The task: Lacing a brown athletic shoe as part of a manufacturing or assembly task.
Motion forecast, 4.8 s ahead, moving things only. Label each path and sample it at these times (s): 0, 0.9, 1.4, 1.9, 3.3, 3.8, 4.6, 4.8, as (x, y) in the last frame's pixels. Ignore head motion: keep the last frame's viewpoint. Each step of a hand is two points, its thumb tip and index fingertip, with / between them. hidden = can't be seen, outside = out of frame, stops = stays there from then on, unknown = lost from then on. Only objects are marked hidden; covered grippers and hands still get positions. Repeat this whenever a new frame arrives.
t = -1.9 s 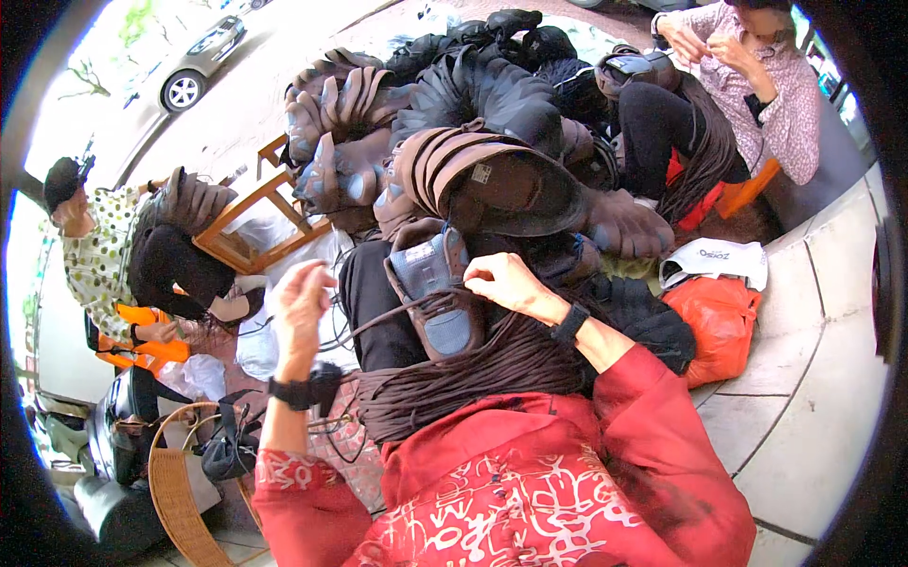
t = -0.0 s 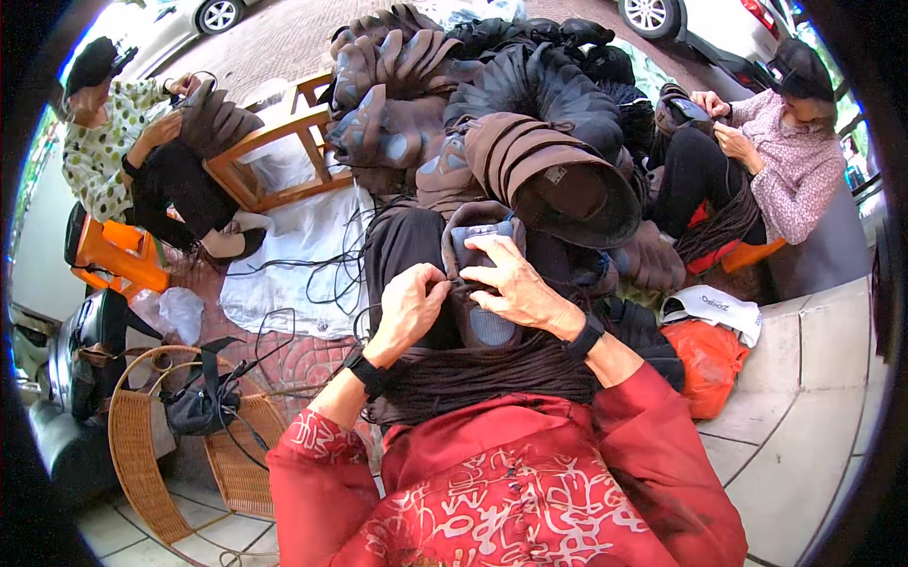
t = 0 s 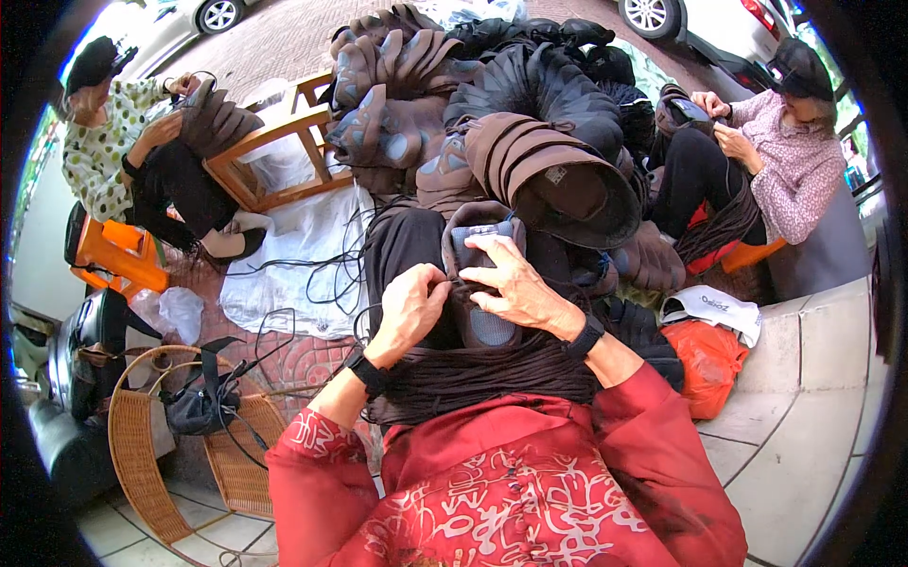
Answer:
brown shoelace: (457, 288) (501, 272) (500, 279) (485, 272) (474, 279) stops
left hand: (448, 284)/(440, 282) (483, 262)/(486, 254) (495, 275)/(497, 272) (295, 269)/(292, 268) (422, 311)/(429, 279) (444, 299)/(448, 285) (448, 284)/(435, 276) (451, 288)/(439, 282)
right hand: (479, 297)/(466, 273) (526, 262)/(525, 268) (515, 268)/(513, 273) (639, 207)/(638, 199) (502, 268)/(508, 264) (561, 249)/(569, 250) (520, 279)/(518, 257) (518, 273)/(520, 259)

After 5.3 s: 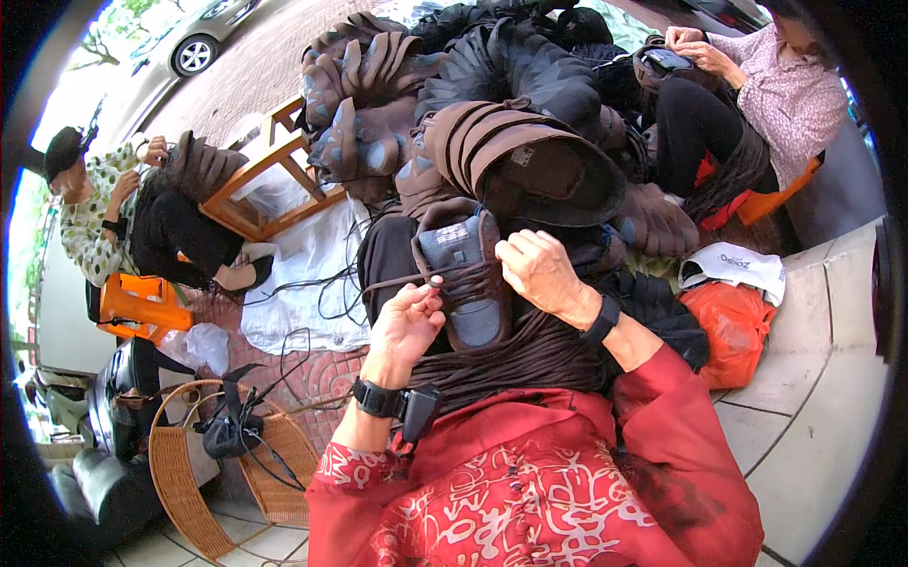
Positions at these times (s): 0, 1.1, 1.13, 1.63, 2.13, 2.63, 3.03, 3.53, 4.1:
brown and blue shoe upper: (463, 278) (463, 278) (463, 278) (474, 293) (464, 278) stops
left hand: (427, 288)/(416, 287) (419, 283)/(412, 278) (419, 285)/(412, 285) (460, 278)/(461, 253) (317, 336)/(320, 326) (221, 349)/(220, 342) (232, 302)/(231, 299) (429, 228)/(435, 228) (449, 230)/(452, 227)
right hand: (507, 262)/(510, 254) (497, 264)/(502, 258) (494, 269)/(500, 264) (443, 255)/(461, 242) (596, 215)/(603, 216) (722, 190)/(721, 183) (603, 234)/(600, 224) (504, 257)/(504, 259) (500, 250)/(504, 248)

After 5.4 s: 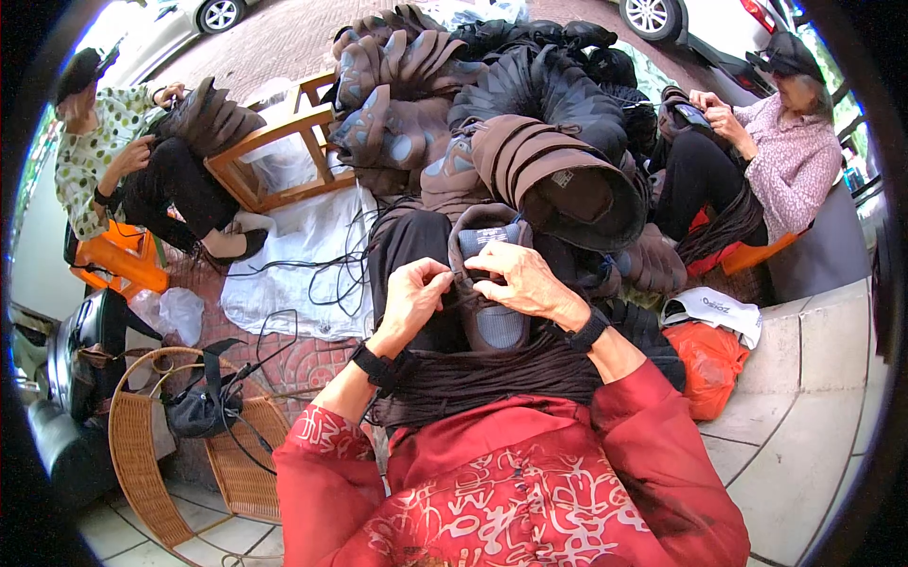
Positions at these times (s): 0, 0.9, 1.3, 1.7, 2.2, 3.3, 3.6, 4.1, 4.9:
brown shoelace: (468, 283) (494, 282) (500, 280) (501, 282) (492, 279) (488, 278) (486, 278) (485, 276) (485, 287)
left hand: (451, 275)/(452, 280) (448, 245)/(445, 234) (498, 250)/(509, 242) (511, 264)/(513, 252) (468, 258)/(464, 252) (491, 244)/(480, 233) (491, 241)/(491, 239) (492, 234)/(490, 240) (467, 232)/(468, 196)
right hand: (482, 287)/(471, 264) (546, 222)/(555, 224) (527, 268)/(517, 230) (524, 264)/(525, 234) (507, 270)/(505, 241) (505, 266)/(511, 263) (505, 264)/(507, 259) (495, 259)/(493, 249) (492, 283)/(508, 272)

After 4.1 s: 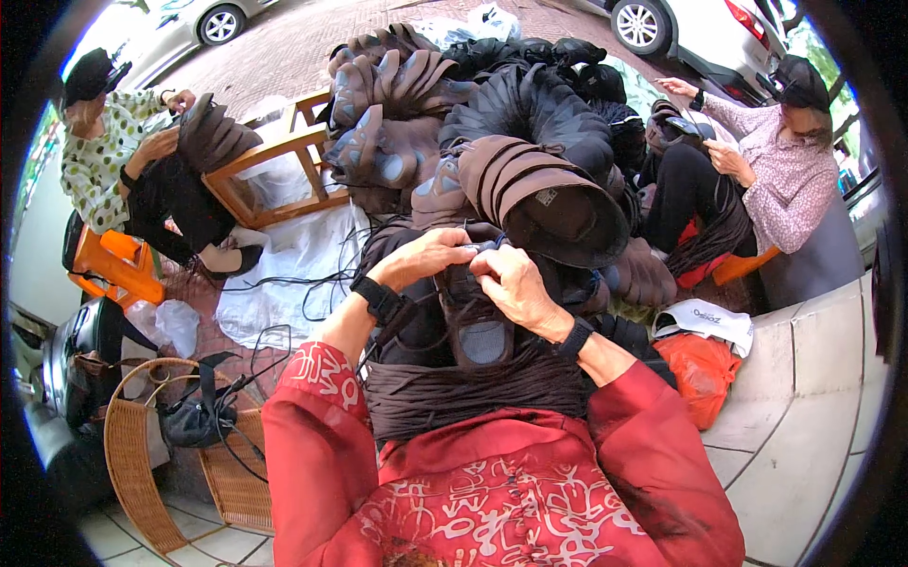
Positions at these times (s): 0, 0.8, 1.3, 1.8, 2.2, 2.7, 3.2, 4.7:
left hand: (478, 252)/(476, 259) (452, 251)/(452, 216) (458, 266)/(455, 263) (454, 287)/(455, 279) (455, 291)/(456, 284) (456, 284)/(462, 276) (458, 282)/(458, 270) (284, 246)/(296, 255)
right hand: (481, 277)/(478, 267) (477, 300)/(492, 290) (484, 305)/(494, 302) (483, 305)/(492, 303) (485, 306)/(494, 304) (490, 284)/(502, 274) (477, 272)/(478, 270) (603, 241)/(609, 234)

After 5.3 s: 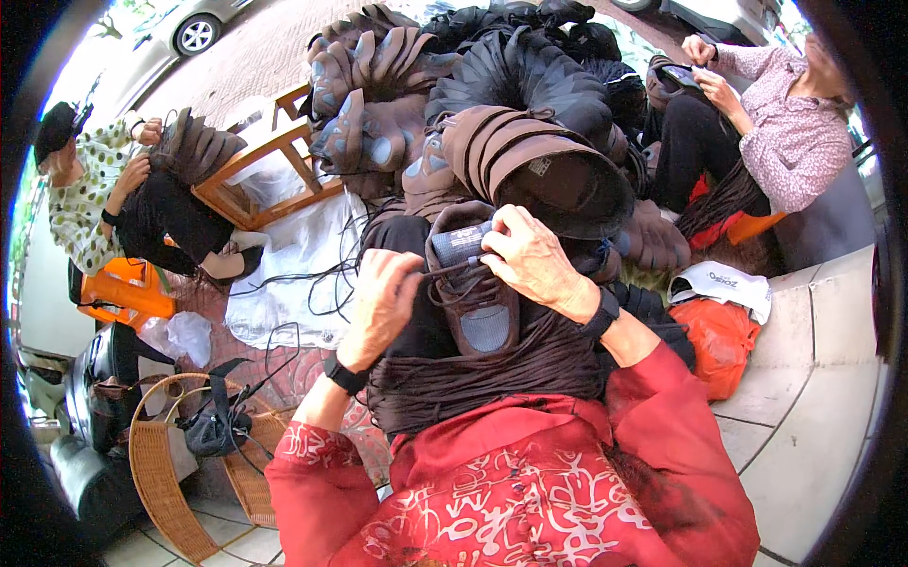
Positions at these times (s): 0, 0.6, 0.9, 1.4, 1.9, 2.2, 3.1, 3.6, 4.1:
left hand: (418, 277)/(416, 260) (429, 271)/(425, 274) (430, 273)/(426, 275) (425, 270)/(414, 241) (407, 252)/(409, 239) (453, 263)/(453, 255) (443, 274)/(438, 275) (430, 292)/(427, 289) (443, 271)/(443, 259)
right hand: (490, 260)/(491, 246) (508, 247)/(513, 235) (494, 248)/(494, 240) (481, 258)/(492, 251) (490, 260)/(497, 252) (494, 254)/(491, 247) (493, 261)/(497, 262) (489, 256)/(493, 251) (500, 257)/(485, 248)

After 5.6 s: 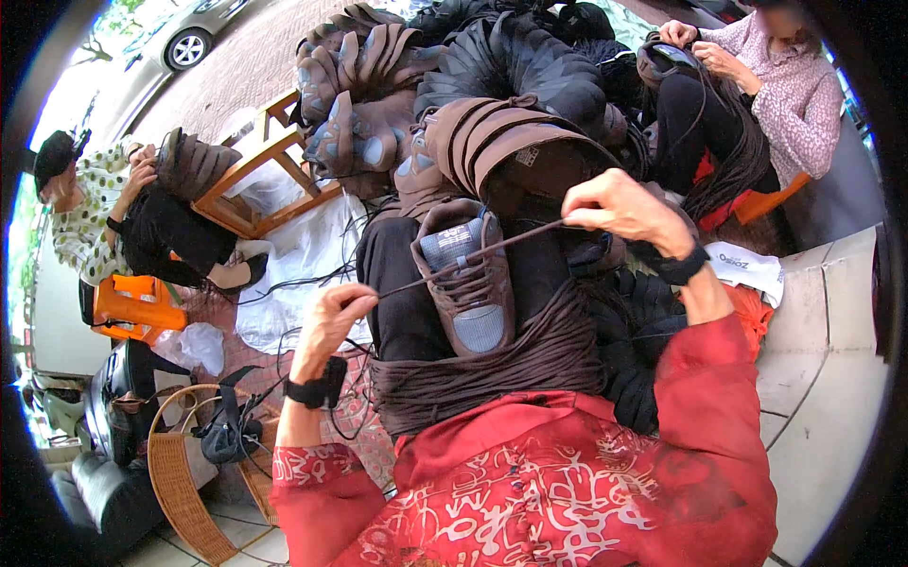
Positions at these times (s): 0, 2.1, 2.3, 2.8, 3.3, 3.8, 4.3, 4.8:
left hand: (372, 302)/(373, 302) (403, 252)/(407, 246) (420, 280)/(423, 279) (424, 265)/(424, 266) (417, 277)/(410, 274) (419, 276)/(418, 275) (428, 293)/(421, 284) (401, 278)/(392, 270)
right hand: (577, 220)/(577, 217) (489, 244)/(492, 226) (451, 267)/(441, 252) (449, 274)/(437, 259) (486, 212)/(492, 212) (460, 247)/(456, 237) (448, 252)/(443, 238) (442, 242)/(433, 235)

